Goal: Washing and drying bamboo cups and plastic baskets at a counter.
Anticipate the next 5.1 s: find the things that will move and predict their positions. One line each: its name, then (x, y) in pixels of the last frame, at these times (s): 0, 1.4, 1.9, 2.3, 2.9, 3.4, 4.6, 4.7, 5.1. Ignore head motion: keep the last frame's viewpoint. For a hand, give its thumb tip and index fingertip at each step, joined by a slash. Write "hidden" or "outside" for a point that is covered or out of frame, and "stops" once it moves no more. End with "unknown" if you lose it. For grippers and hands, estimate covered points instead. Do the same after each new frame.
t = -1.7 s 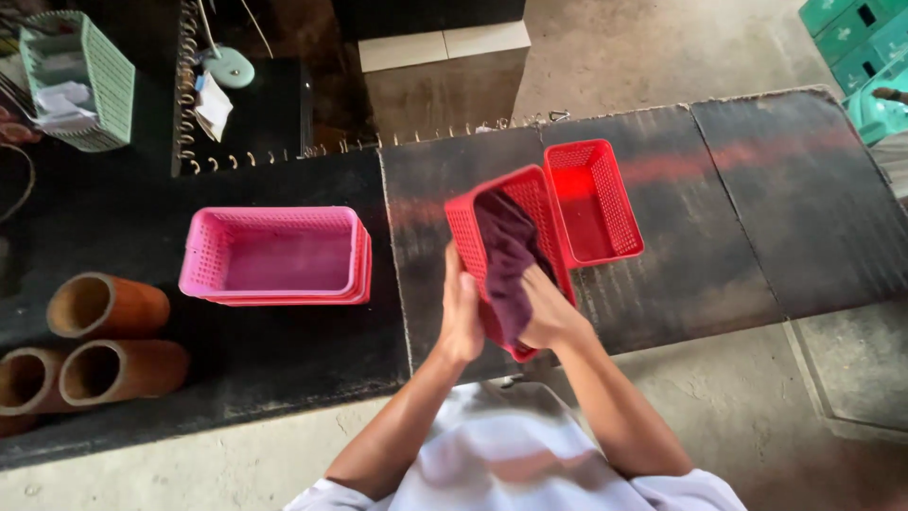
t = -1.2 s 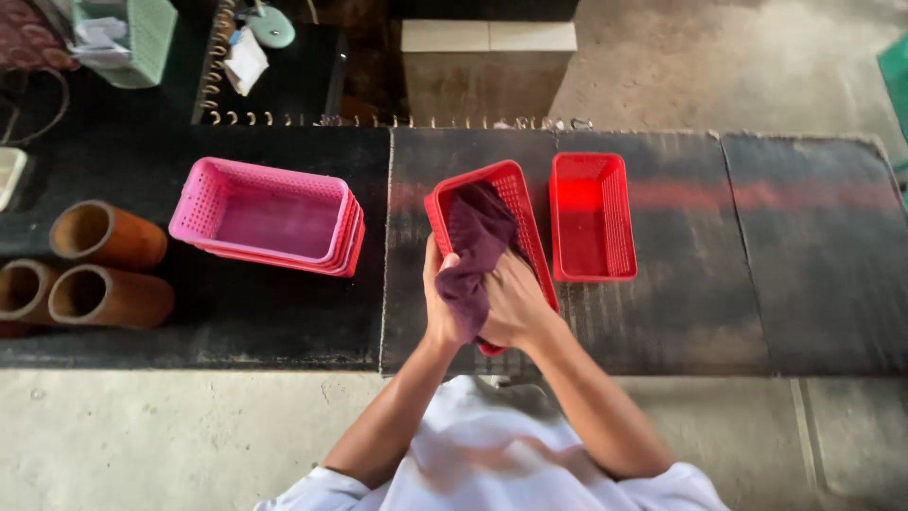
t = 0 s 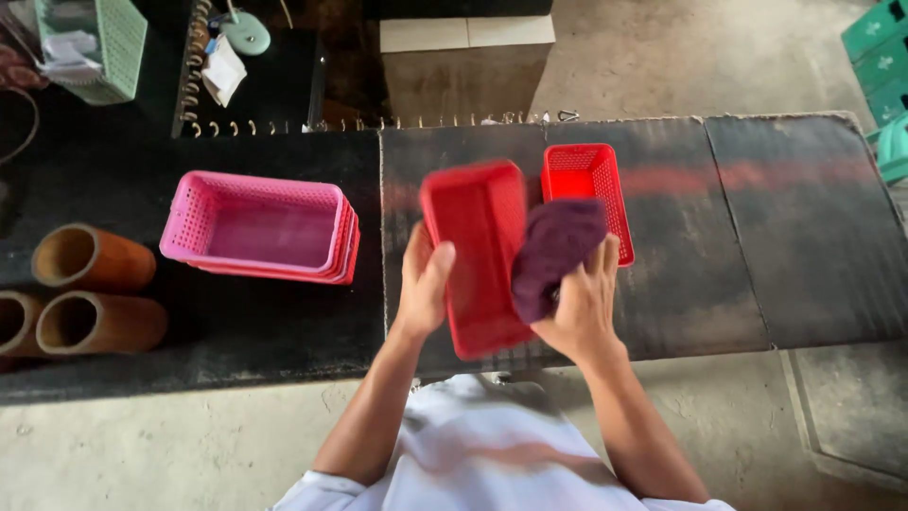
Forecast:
dark purple cloth: (553, 253) (559, 257) (568, 280) (567, 245) (532, 264) (502, 256) (698, 278) (676, 271) (665, 270)
red plastic basket: (480, 258) (472, 297) (485, 218) (482, 244) (462, 218) (438, 222) (633, 200) (610, 197) (608, 195)
left hand: (449, 246)/(450, 221) (455, 292)/(464, 226) (456, 215)/(453, 193) (441, 256)/(449, 215) (515, 248)/(433, 206) (455, 261)/(391, 228) (573, 227)/(539, 197) (592, 226)/(560, 192) (584, 220)/(579, 191)
right hand: (519, 289)/(533, 252) (556, 231)/(536, 210) (547, 273)/(556, 234) (563, 247)/(547, 230) (524, 262)/(538, 225) (471, 276)/(483, 222) (702, 257)/(711, 252) (681, 248)/(686, 240) (669, 252)/(660, 242)

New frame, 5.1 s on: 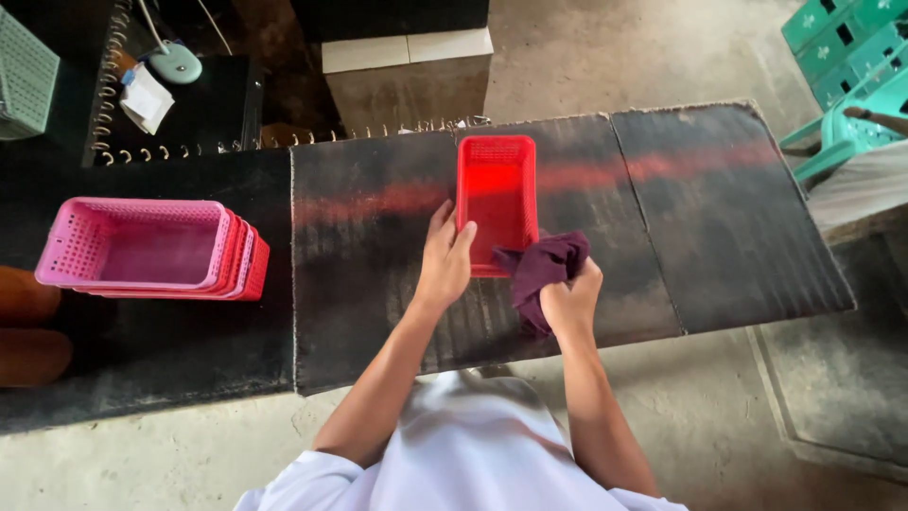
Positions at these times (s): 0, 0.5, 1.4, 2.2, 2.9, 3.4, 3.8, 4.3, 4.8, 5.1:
dark purple cloth: (545, 274) (547, 257) (140, 299) (118, 290) (304, 278) (318, 294) (320, 358) (292, 369) (243, 366) (257, 366)
red plastic basket: (497, 202) (474, 211) stops
pink plastic basket: (135, 244) (135, 244) (135, 244) (119, 204) (252, 232) (355, 271) (302, 281) (297, 281) (243, 279) (261, 270)
red plastic basket: (228, 253) (228, 253) (228, 253) (114, 272) (145, 247) stops
left hand: (469, 228)/(465, 199) (458, 222)/(435, 199) (110, 329)/(66, 322) (84, 300)/(71, 308) (215, 276)/(172, 240) (320, 322)/(259, 268) (309, 347)/(216, 307) (277, 362)/(173, 306) (166, 362)/(121, 299) (196, 324)/(158, 293)
right hand: (546, 256)/(540, 247) (541, 248)/(542, 233) (161, 336)/(129, 319) (126, 286)/(113, 261) (306, 269)/(318, 233) (293, 307)/(290, 234) (315, 383)/(299, 306) (249, 371)/(249, 318) (232, 408)/(214, 340) (258, 412)/(240, 354)

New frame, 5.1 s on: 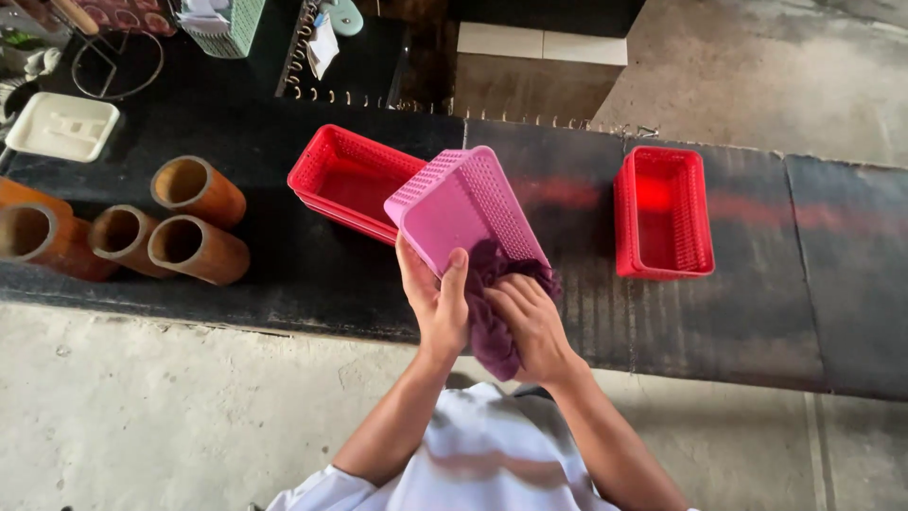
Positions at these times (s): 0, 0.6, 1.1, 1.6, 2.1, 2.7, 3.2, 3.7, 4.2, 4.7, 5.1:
dark purple cloth: (494, 309) (574, 282) (613, 249) (605, 267) (564, 303) (600, 300) (578, 330) (738, 315) (794, 303) (734, 274) (782, 279)
pink plastic basket: (465, 227) (529, 254) (569, 224) (560, 279) (519, 249) (539, 258) (503, 234) (634, 238) (747, 205) (683, 192) (672, 197)
left hand: (460, 258)/(422, 224) (513, 280)/(480, 212) (624, 278)/(588, 238) (554, 282)/(566, 290) (471, 240)/(503, 246) (475, 229)/(499, 206) (478, 253)/(448, 223) (575, 212)/(584, 194) (651, 198)/(626, 178) (670, 221)/(645, 194) (659, 228)/(623, 202)
right hand: (483, 352)/(484, 295) (569, 271)/(574, 215) (567, 284)/(616, 228) (595, 237)/(575, 203) (563, 285)/(556, 256) (592, 280)/(585, 285) (565, 345)/(570, 295) (731, 299)/(739, 270) (803, 272)/(798, 265) (737, 237)/(735, 226) (796, 239)/(800, 229)

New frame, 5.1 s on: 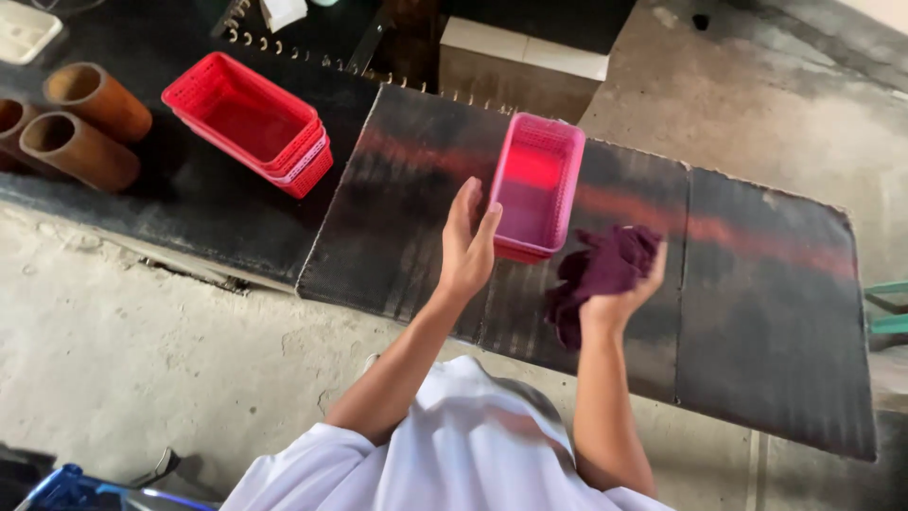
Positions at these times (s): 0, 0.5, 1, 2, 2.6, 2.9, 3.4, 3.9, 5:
dark purple cloth: (603, 277) (438, 256) (283, 220) (263, 189) (459, 368) (585, 437) outside outside outside
red plastic basket: (241, 111) (241, 111) (242, 117) (293, 88) (471, 230) (544, 332) (576, 352) (622, 389) (553, 394)
red plastic basket: hidden hidden hidden (235, 126) (297, 133) stops
left hand: (493, 207)/(470, 178) (286, 197)/(213, 191) (234, 160)/(186, 138) (203, 173)/(167, 135) (426, 309)/(426, 221) (504, 405)/(525, 316) (556, 429)/(557, 363) (587, 470)/(588, 410) (549, 464)/(528, 380)
right hand: (619, 236)/(627, 228) (446, 236)/(464, 209) (283, 210)/(300, 168) (257, 184)/(275, 162) (452, 359)/(501, 356) (562, 433)/(645, 430) outside/(588, 431) (621, 497)/(670, 410) (664, 508)/(749, 475)

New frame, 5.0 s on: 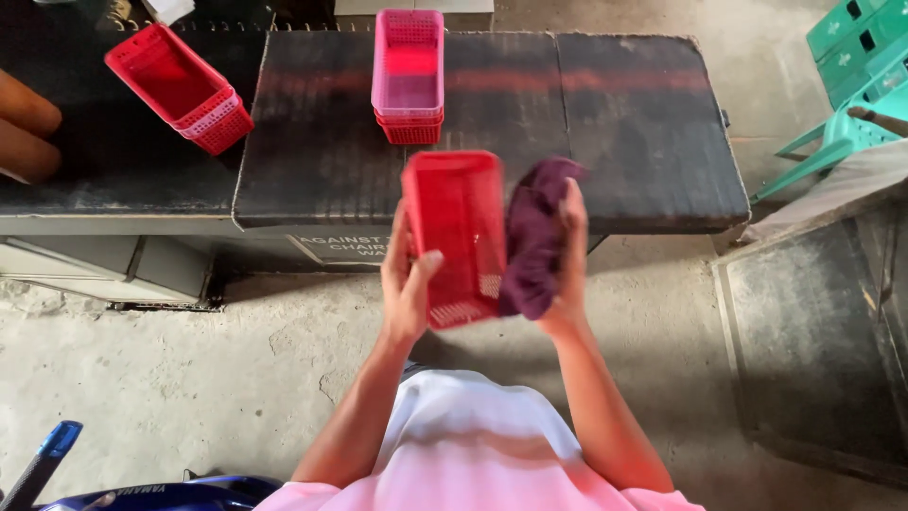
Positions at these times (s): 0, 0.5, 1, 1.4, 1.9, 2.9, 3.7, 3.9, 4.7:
dark purple cloth: (535, 238) (535, 267) (515, 258) (540, 242) (530, 265) (403, 141) (470, 104) (494, 115) (408, 125)
red plastic basket: (455, 237) (482, 252) (454, 223) (487, 234) (476, 246) (385, 27) (392, 28) (403, 25) (336, 50)
left hand: (433, 258)/(405, 203) (453, 256)/(454, 206) (507, 259)/(494, 217) (486, 272)/(495, 258) (429, 240)/(438, 224) (354, 115)/(274, 31) (384, 92)/(369, 48) (393, 88)/(378, 54) (320, 91)/(302, 72)
right hand: (520, 245)/(566, 185) (527, 226)/(514, 215) (484, 252)/(493, 221) (542, 209)/(507, 182) (529, 235)/(512, 216) (417, 152)/(398, 117) (482, 82)/(480, 52) (517, 69)/(515, 49) (382, 81)/(378, 73)

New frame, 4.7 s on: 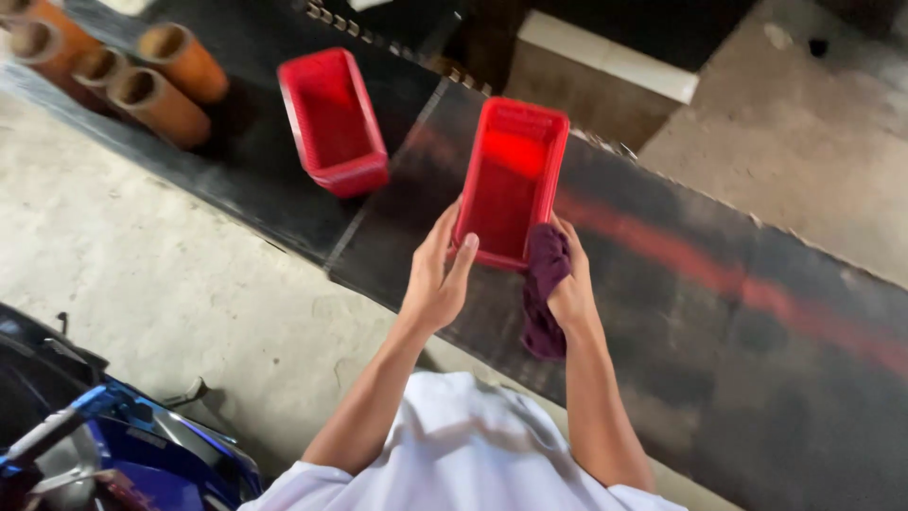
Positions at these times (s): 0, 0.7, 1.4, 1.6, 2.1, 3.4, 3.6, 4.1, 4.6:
dark purple cloth: (545, 288) (393, 250) (407, 198) (294, 166) (291, 189) (155, 108) (135, 89) (119, 168) (220, 178)
pink plastic basket: hidden (419, 170) (453, 160) stops
red plastic basket: (511, 180) (495, 186) (561, 183) stops
red plastic basket: (331, 116) (313, 107) (291, 105) (304, 109) (301, 114) (196, 138) (174, 135) (140, 136) (252, 156)
left hand: (473, 235)/(465, 196) (315, 176)/(306, 154) (271, 152)/(257, 149) (278, 159)/(246, 147) (283, 180)/(233, 124) (151, 183)/(115, 131) (129, 188)/(85, 127) (76, 168)/(52, 129) (202, 198)/(167, 135)
right hand: (543, 234)/(541, 210) (401, 250)/(407, 207) (406, 190)/(430, 164) (303, 166)/(303, 105) (304, 196)/(272, 155) (195, 197)/(135, 116) (165, 190)/(99, 96) (131, 223)/(112, 180) (270, 245)/(208, 206)

